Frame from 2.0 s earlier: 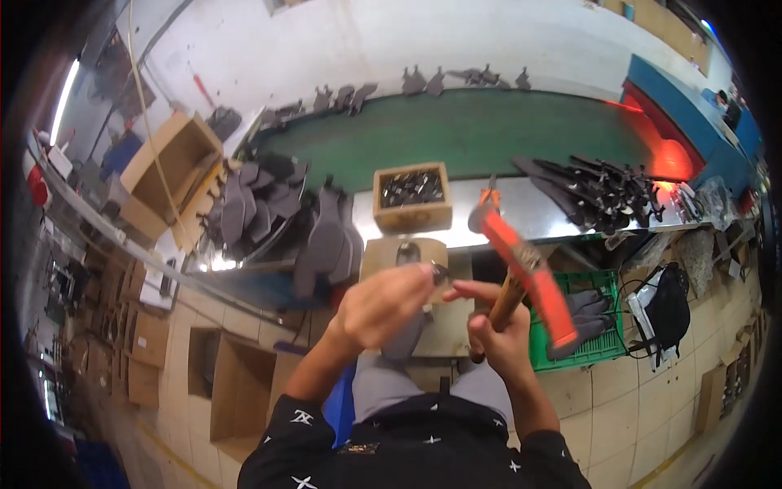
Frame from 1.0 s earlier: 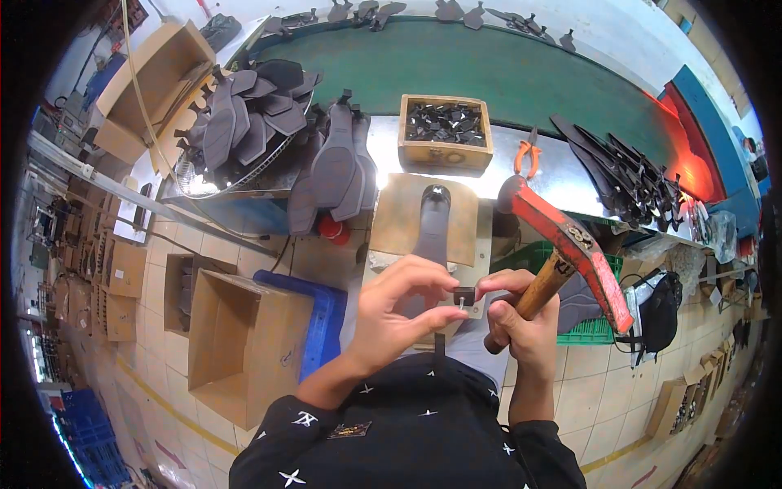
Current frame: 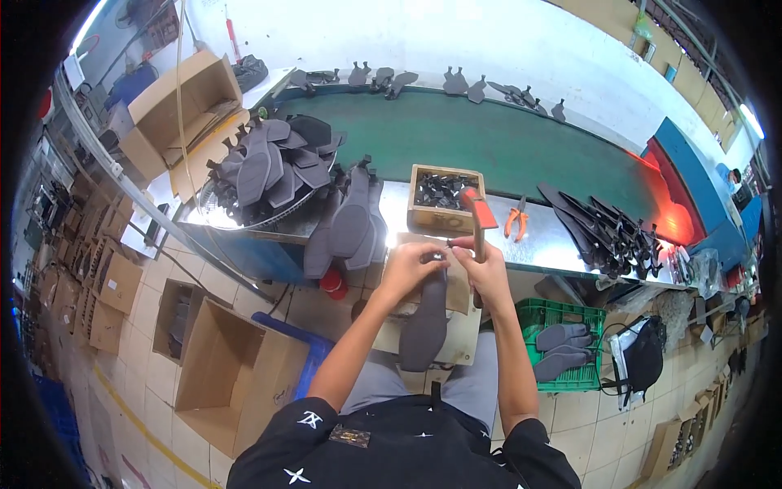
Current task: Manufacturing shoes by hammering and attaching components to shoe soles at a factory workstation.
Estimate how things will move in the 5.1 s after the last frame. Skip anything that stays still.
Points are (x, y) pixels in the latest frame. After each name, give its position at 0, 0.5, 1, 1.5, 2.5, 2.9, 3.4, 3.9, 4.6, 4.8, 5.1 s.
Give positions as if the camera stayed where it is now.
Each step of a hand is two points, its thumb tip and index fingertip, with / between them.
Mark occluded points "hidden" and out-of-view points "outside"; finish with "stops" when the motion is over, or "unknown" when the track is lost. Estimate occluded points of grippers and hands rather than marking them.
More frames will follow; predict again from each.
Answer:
red-headed hammer with wooden handle: (478, 232) (435, 255) (480, 273) (471, 273) (431, 284) (439, 297) stops
dark grey heeled shoe sole: (426, 315) (428, 322) (429, 321) (427, 323) (419, 404) (417, 416) (424, 435) (426, 420) (460, 436) (449, 444) (451, 414)
small black heel tip: (447, 244) (443, 253) (440, 261) (436, 264) (441, 351) (443, 369) (450, 388) (441, 372) hidden hidden hidden
left hand: (447, 264)/(443, 251) (440, 271)/(434, 259) (438, 270)/(440, 259) (437, 277)/(435, 251) (436, 373)/(438, 376) (441, 385)/(454, 407) (441, 412)/(453, 417) (441, 388)/(455, 402) (469, 401)/(477, 405) (464, 402)/(465, 424) (440, 382)/(454, 384)
right hand: (457, 249)/(456, 244) (451, 269)/(446, 253) (476, 302)/(486, 273) (467, 304)/(474, 273) (449, 301)/(442, 278) (469, 358)/(424, 372) (465, 368)/(432, 391) (468, 371)/(425, 369) (467, 394)/(449, 378) (477, 398)/(447, 370) (485, 370)/(475, 350)

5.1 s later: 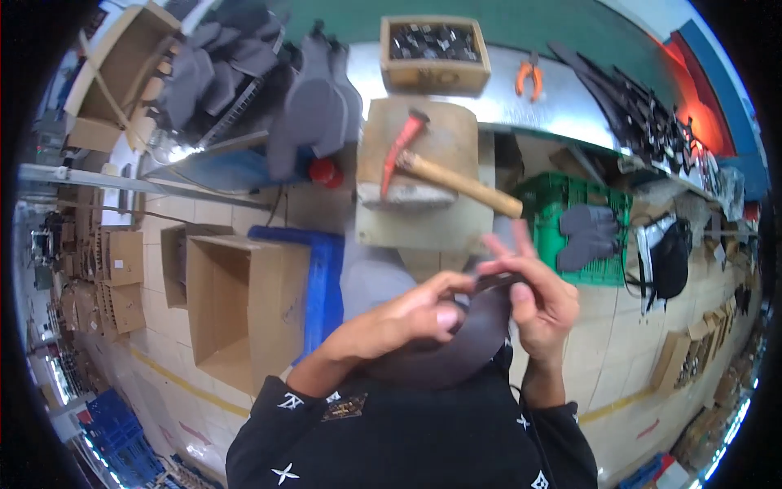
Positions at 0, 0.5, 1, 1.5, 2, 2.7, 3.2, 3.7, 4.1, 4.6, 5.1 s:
red-headed hammer with wooden handle: (437, 175) (437, 175) (437, 175) (437, 175) (437, 175) (437, 175) (437, 175) (583, 247) (577, 234) (622, 182) (540, 116)
dark grey heeled shoe sole: (470, 342) (315, 100) (338, 109) stops
dark grey heeled shoe sole: hidden hidden hidden hidden hidden (648, 80) (434, 120) (425, 195) (414, 194) (414, 194) (423, 194)
small black heel tip: hidden hidden hidden hidden hidden hidden hidden hidden hidden (535, 206) (469, 152)
left hand: (453, 305)/(473, 300) (291, 91)/(282, 75) (326, 65)/(312, 44) (610, 77)/(579, 89) (596, 103)/(593, 103) (584, 88)/(572, 85) (493, 87)/(494, 19) (433, 113)/(397, 76) (432, 45)/(426, 41) (522, 215)/(537, 166) (420, 121)/(407, 94)
right hand: (513, 285)/(500, 256) (663, 161)/(663, 157) (686, 99)/(691, 117) (678, 133)/(671, 140) (658, 128)/(651, 138) (659, 91)/(661, 95) (553, 68)/outside (568, 269)/(586, 251) (557, 239)/(555, 227) (543, 213)/(524, 183) (484, 164)/(479, 155)

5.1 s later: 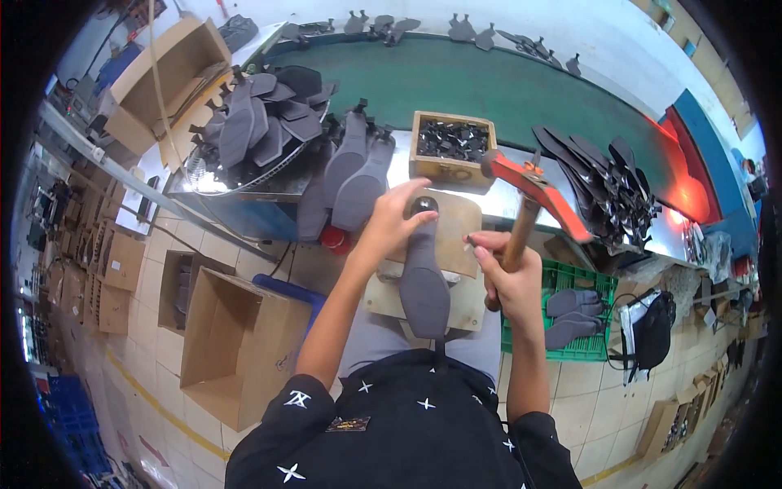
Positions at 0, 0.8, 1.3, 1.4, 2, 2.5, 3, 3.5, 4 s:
red-headed hammer with wooden handle: (528, 214) (419, 212) (462, 223) (467, 225) (448, 232) (508, 214) (445, 254) stops
dark grey heeled shoe sole: (423, 271) (435, 286) (434, 289) (434, 287) (437, 288) (443, 309) (448, 397) (466, 431) (542, 360)
small black heel tip: (468, 241) (441, 225) (427, 218) (429, 218) (434, 235) (438, 252) (450, 331) (474, 358) hidden
left hand: (431, 209)/(423, 184) (429, 229)/(427, 202) (431, 228)/(430, 216) (429, 228)/(428, 215) (429, 245)/(404, 184) (431, 268)/(433, 253) (448, 352)/(460, 368) (468, 377)/(480, 397) (508, 310)/(508, 268)
right hand: (479, 252)/(476, 244) (446, 227)/(435, 213) (468, 268)/(474, 234) (465, 271)/(473, 236) (459, 274)/(464, 244) (505, 261)/(513, 228) (470, 323)/(431, 323) (512, 352)/(452, 361) (609, 321)/(613, 306)

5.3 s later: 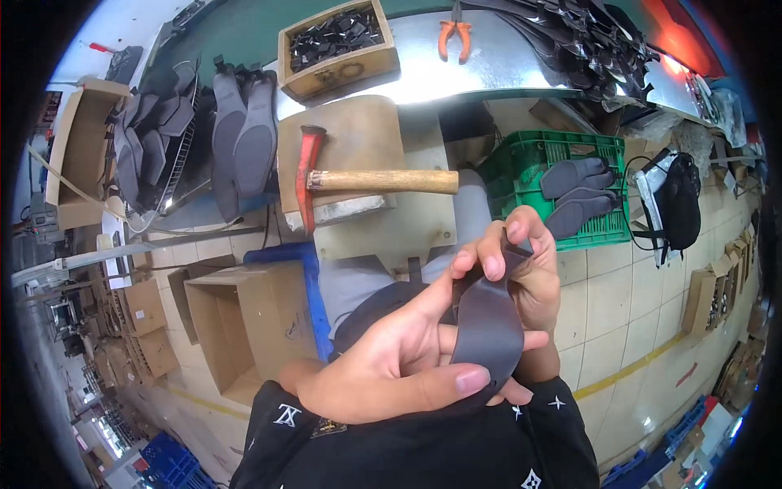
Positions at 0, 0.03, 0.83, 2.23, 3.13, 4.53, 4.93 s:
red-headed hammer with wooden handle: (358, 181) (358, 181) (358, 181) (606, 251) (611, 132) (307, 123) (333, 127)
dark grey heeled shoe sole: (489, 328) (490, 327) (607, 9) hidden hidden hidden hidden
dark grey heeled shoe sole: hidden hidden hidden (268, 158) (268, 158) (372, 208) (374, 208)
small black heel tip: hidden hidden hidden hidden (383, 190) hidden (333, 125)
left hand: (485, 373)/(484, 272) (483, 372)/(482, 272) (458, 197)/(464, 152) (318, 51)/(317, 47) (344, 222)/(341, 200) (343, 136)/(323, 122) (334, 139)/(334, 123)
right hand: (540, 250)/(508, 238) (538, 251)/(505, 236) (633, 38)/(648, 45) (572, 255)/(571, 242) (435, 201)/(418, 142) (338, 132)/(317, 113) (373, 163)/(359, 122)

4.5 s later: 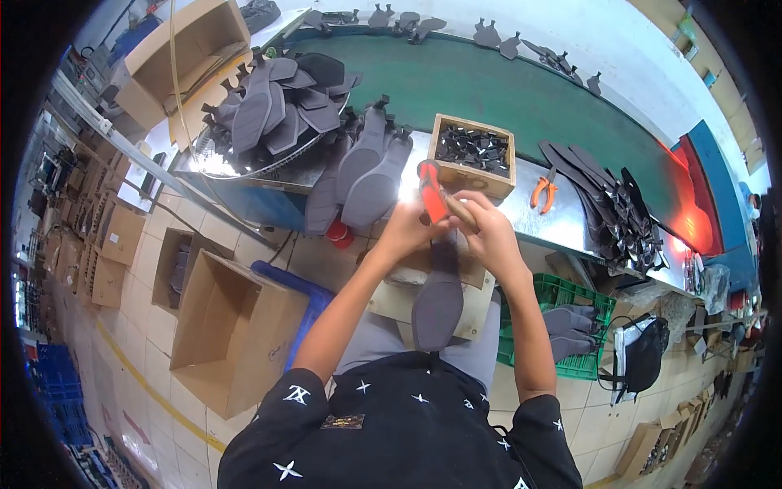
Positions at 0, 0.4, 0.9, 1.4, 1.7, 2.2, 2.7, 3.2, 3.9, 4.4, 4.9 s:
red-headed hammer with wooden handle: (445, 205) (487, 228) (474, 225) (491, 228) (443, 263) (443, 263) (443, 263) (443, 263) (443, 263) (471, 287) (571, 355)
dark grey heeled shoe sole: (440, 287) (440, 288) (439, 287) (441, 343) (440, 400) (478, 363) (373, 167) stops
dark grey heeled shoe sole: hidden hidden hidden hidden hidden hidden hidden hidden (605, 184) (438, 270) (457, 252)
small black heel tip: hidden (448, 214) (453, 242) (459, 277) (466, 341) (522, 309) hidden hidden hidden hidden hidden
left hand: (452, 226)/(442, 207) (446, 225)/(447, 212) (447, 237)/(423, 176) (451, 296)/(457, 287) (461, 365)/(458, 368) (459, 349)/(476, 323) (331, 141)/(315, 121) (369, 158)/(361, 140) (555, 243)/(547, 181) (425, 239)/(427, 221) (432, 139)/(427, 130)
right hand: (459, 224)/(455, 203) (496, 263)/(499, 233) (487, 262)/(489, 230) (495, 260)/(501, 226) (471, 324)/(458, 296) (539, 309)/(511, 303) (632, 248)/(629, 245) (652, 186)/(654, 195) (633, 186)/(604, 188) (485, 318)/(500, 295) (548, 355)/(539, 356)

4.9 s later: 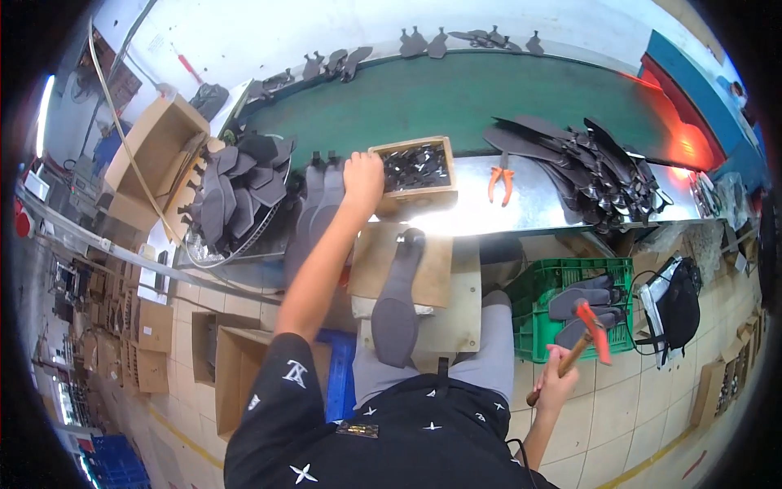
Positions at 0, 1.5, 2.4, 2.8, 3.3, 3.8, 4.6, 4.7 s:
red-headed hammer with wooden handle: (582, 342) (479, 269) (443, 209) (399, 233) (392, 243) (408, 254) (403, 256) (429, 242)
dark grey heeled shoe sole: (397, 300) (397, 300) (409, 310) (424, 311) stops
small black heel tip: hidden (421, 303) (415, 236) (411, 240) (407, 245) (402, 249) stops
left hand: (380, 172)/(373, 165) (406, 318)/(400, 306) (419, 252)/(409, 243) (410, 257)/(404, 246) (406, 258)/(394, 246) (402, 259)/(402, 246) (410, 274)/(368, 222) (409, 273)/(382, 225)
right hand: (556, 349)/(548, 351) (427, 308)/(430, 295) (423, 243)/(424, 236) (406, 251)/(403, 241) (408, 253)/(403, 243) (433, 293)/(429, 254) (438, 289)/(422, 254) (454, 288)/(428, 248)

